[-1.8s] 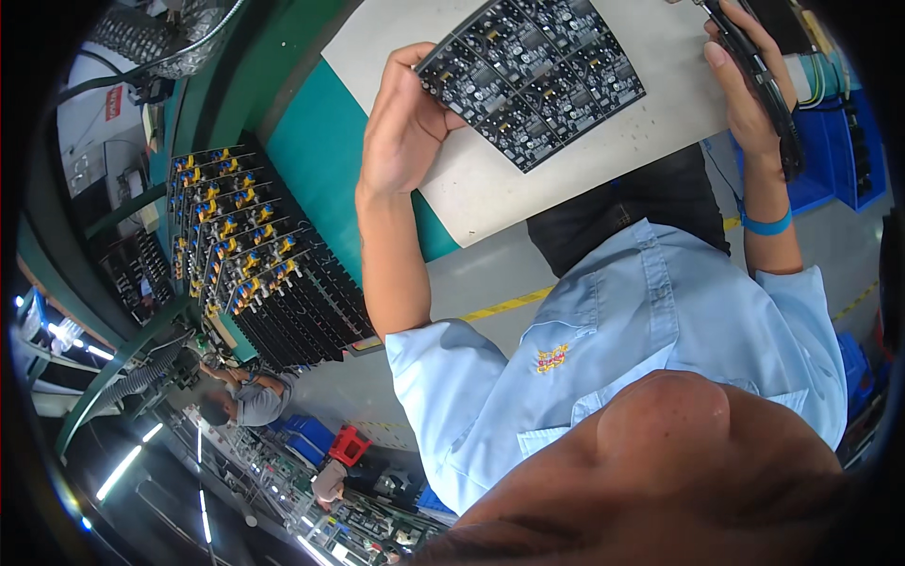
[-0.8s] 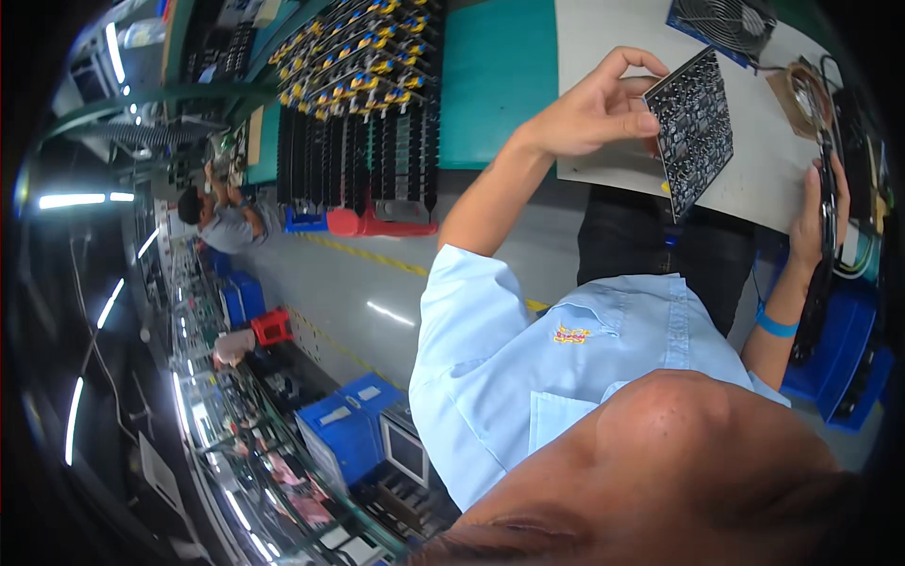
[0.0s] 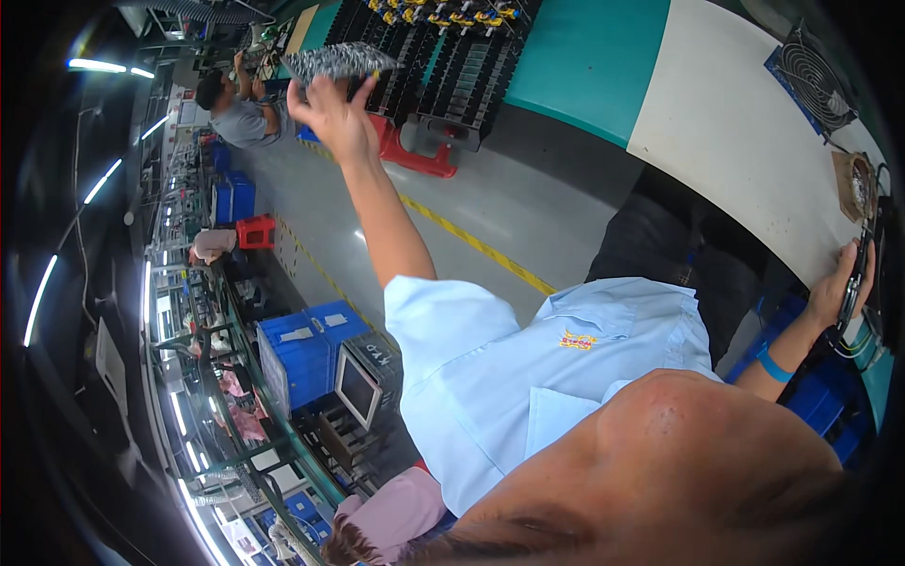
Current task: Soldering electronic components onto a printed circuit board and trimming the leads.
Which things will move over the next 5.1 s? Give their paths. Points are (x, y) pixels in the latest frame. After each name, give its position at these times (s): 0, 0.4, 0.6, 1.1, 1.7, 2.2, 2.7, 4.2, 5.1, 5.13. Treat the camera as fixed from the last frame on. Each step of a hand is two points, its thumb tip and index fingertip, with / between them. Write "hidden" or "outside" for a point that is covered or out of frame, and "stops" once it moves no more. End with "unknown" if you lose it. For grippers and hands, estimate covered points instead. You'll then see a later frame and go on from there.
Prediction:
black circuit board panel: (339, 62) (381, 17) (379, 22) (376, 20) (385, 23) (380, 29) (380, 29) (371, 56) (362, 92) (363, 90)
black soldering iron: (857, 269) (858, 271) (858, 269) (857, 265) (857, 267) (856, 271) (874, 256) (859, 246) stops
black slotted rack full of circuit boards: (404, 42) (404, 42) (404, 42) (404, 42) (404, 42) (404, 42) (404, 42) (365, 73) (359, 120) (359, 119)
left hand: (318, 82)/(298, 81) (391, 7)/(359, 16) (390, 10)/(362, 20) (392, 13)/(358, 16) (401, 17)/(359, 17) (400, 52)/(376, 43) (399, 101)/(372, 92) (368, 132)/(371, 109) (359, 183)/(371, 145) (358, 180)/(371, 142)

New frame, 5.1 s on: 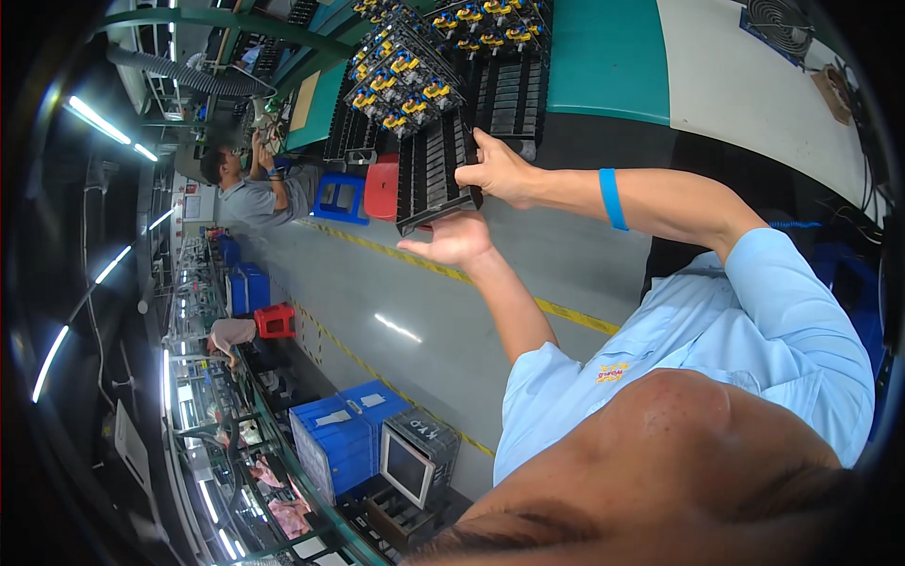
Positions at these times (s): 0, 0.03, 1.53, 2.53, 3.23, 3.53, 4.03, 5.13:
black circuit board panel: (413, 108) (413, 106) (413, 145) hidden hidden hidden hidden hidden
black slotted rack full of circuit boards: (421, 127) (421, 126) (459, 152) (798, 231) (810, 215) (808, 215) (811, 219) hidden
black slotted rack with few boards: (353, 125) (353, 125) (353, 125) (353, 125) (353, 125) (353, 125) (353, 125) (334, 108)
left hand: (405, 227)/(412, 186) (403, 225)/(410, 184) (390, 183)/(417, 161) (783, 227)/(803, 199) (752, 291)/(772, 264) (649, 289)/(682, 280) (535, 199)/(562, 178) (339, 128)/(329, 130)
right hand: (463, 179)/(448, 150) (462, 180)/(448, 152) (526, 238)/(518, 176) (826, 316)/(834, 287) (830, 297)/(832, 269) (841, 290)/(829, 260) (691, 279)/(682, 275) (737, 166)/(724, 139)

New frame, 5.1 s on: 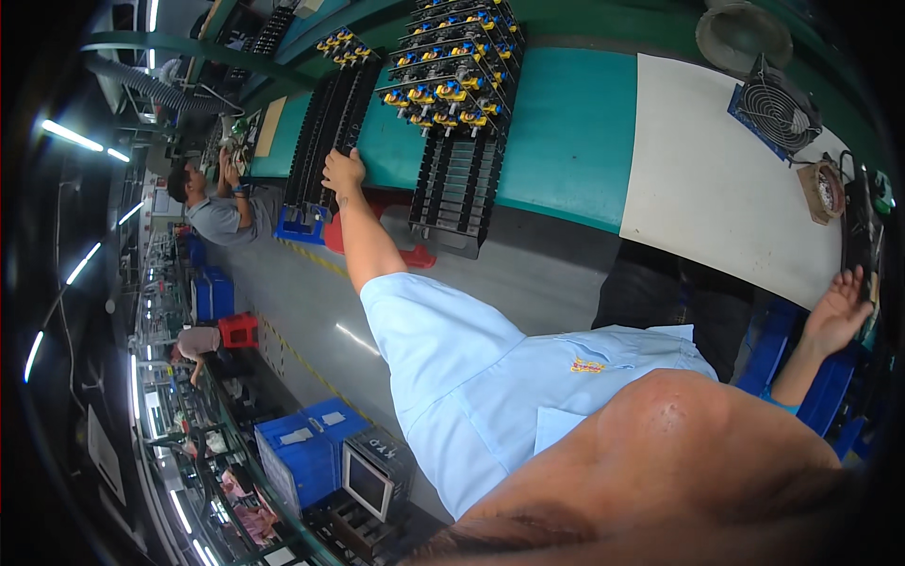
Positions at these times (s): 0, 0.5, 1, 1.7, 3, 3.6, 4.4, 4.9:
black soldering iron: (851, 219) (851, 219) (802, 232) (791, 226) (810, 261) (807, 271) (811, 285) (810, 282)
black slotted rack with few boards: (344, 120) (367, 129) (393, 125) stops
black circuit board panel: (436, 112) (436, 112) (436, 112) (396, 125) (704, 179) (707, 183) (708, 220) (714, 204)
left hand: (350, 151)/(334, 152) (380, 167)/(373, 157) (415, 153)/(373, 142) (456, 116)/(354, 115) (698, 106)/(733, 124) (715, 121)/(742, 139) (725, 179)/(744, 184) (717, 173)/(746, 159)
right hand: (868, 303)/(857, 264) (861, 305)/(854, 258) (792, 231)/(797, 206) (780, 224)/(784, 201) (770, 231)/(797, 209) (762, 238)/(786, 208) (778, 227)/(795, 206) (771, 239)/(787, 211)

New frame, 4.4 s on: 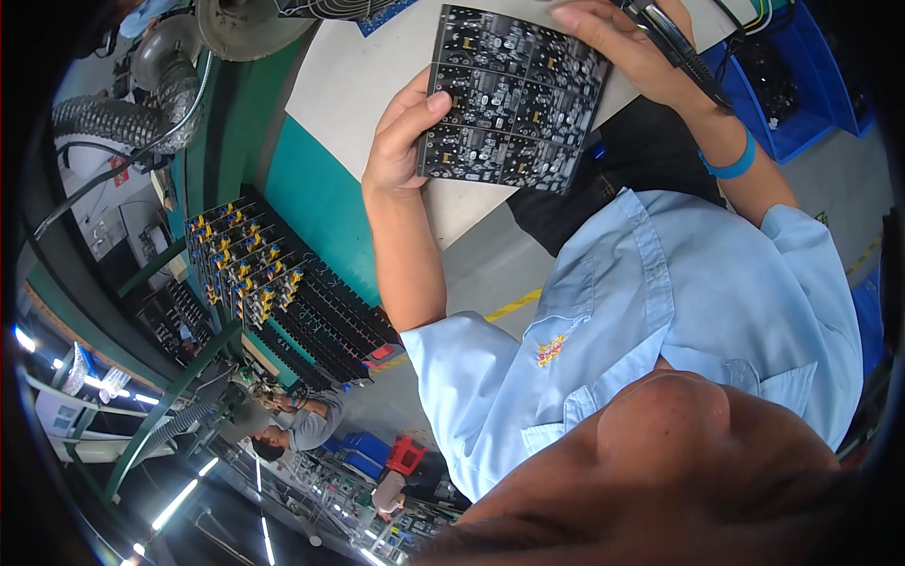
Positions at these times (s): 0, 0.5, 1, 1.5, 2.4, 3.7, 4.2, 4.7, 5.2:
black soldering iron: (667, 37) (667, 27) (667, 21) (664, 23) (662, 21) (617, 22) (641, 2) outside (649, 18)
black circuit board panel: (509, 102) (497, 79) (498, 75) (493, 75) (482, 66) (478, 80) (480, 101) stops
left hand: (433, 103)/(466, 57) (423, 110)/(432, 41) (419, 108)/(430, 39) (437, 108)/(440, 39) (447, 133)/(401, 40) (409, 97)/(349, 56) (504, 475)/(412, 476) (555, 475)/(461, 525) (634, 460)/(537, 512)
right hand: (553, 33)/outside (572, 42)/outside (577, 36)/outside (578, 34)/outside (572, 38)/outside (558, 42)/outside (576, 23)/outside (581, 23)/outside (568, 36)/outside

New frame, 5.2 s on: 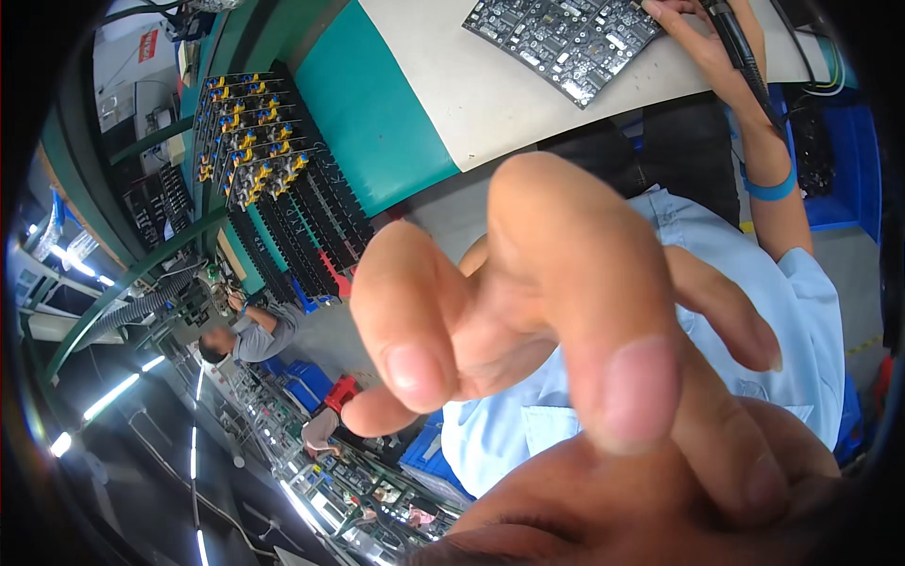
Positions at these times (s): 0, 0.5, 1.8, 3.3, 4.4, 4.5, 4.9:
black soldering iron: (735, 40) hidden (714, 2) (714, 14) (719, 16) (718, 19) (721, 34)
left hand: (660, 418)/(557, 455) (622, 537)/outside unknown
right hand: (657, 21)/outside (681, 12)/outside (665, 11)/outside stops

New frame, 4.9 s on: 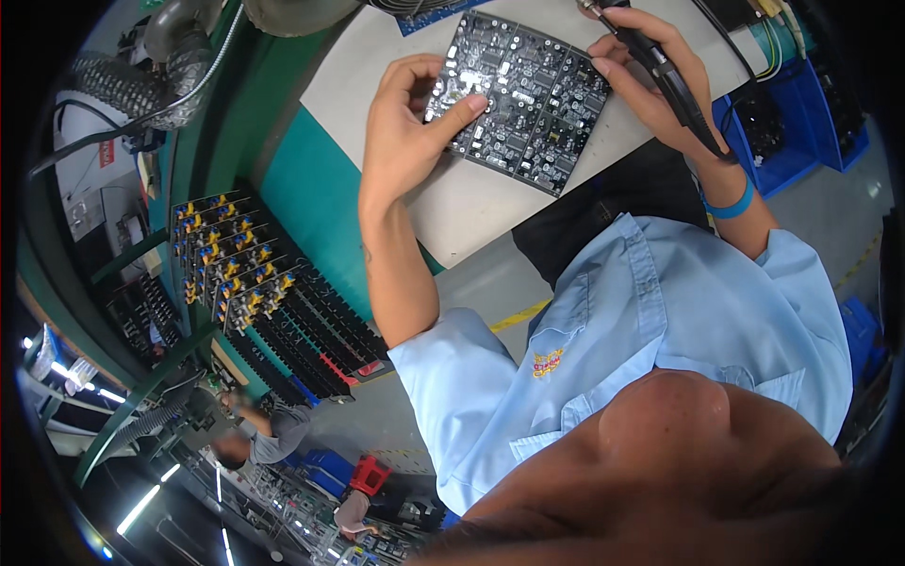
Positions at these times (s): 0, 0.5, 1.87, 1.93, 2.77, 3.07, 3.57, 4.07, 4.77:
black soldering iron: (659, 68) (723, 70) (686, 145) (685, 146) (678, 160) (677, 160) (678, 159) (676, 156) (689, 135)
black circuit board panel: (516, 100) (500, 94) (487, 101) stops
left hand: (477, 100)/(455, 72) (440, 79)/(428, 44) (407, 65)/(410, 36) (406, 67)/(408, 37) (402, 70)/(404, 45) (403, 71)/(402, 46) unknown
right hand: (605, 63)/(604, 12) (676, 57)/(676, 7) (667, 163)/(655, 130) (668, 166)/(655, 133) (663, 182)/(645, 156) (664, 183)/(646, 156) (665, 181)/(645, 155) (663, 177)/(644, 153) (678, 160)/(660, 128)

